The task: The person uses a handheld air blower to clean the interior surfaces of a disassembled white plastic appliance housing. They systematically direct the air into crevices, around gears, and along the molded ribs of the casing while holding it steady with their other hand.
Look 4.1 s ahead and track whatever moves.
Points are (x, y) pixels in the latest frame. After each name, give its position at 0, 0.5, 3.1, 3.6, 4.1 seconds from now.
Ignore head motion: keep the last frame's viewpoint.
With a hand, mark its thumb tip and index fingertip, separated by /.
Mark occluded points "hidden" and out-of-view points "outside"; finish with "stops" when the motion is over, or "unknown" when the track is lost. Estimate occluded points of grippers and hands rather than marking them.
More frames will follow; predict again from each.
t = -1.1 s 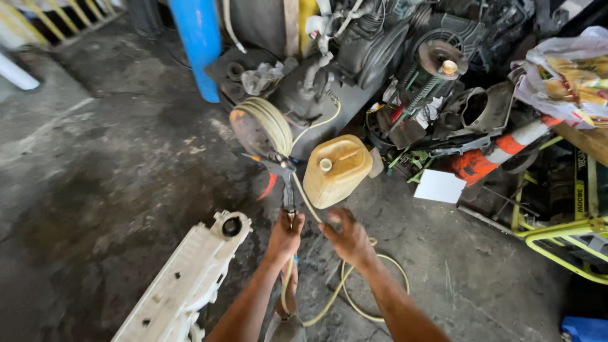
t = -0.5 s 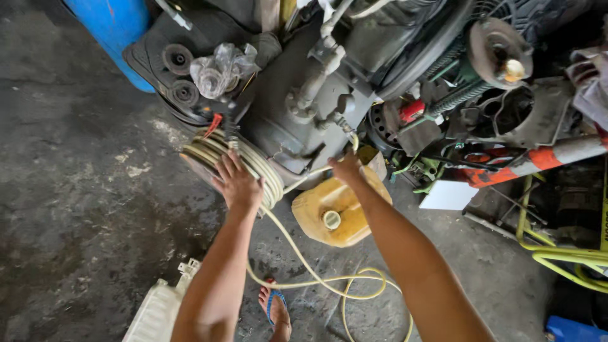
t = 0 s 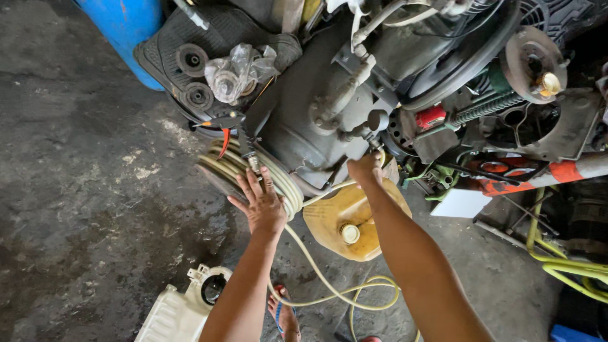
right hand: (349, 157)/(377, 156) (340, 152)/(345, 157) outside outside outside

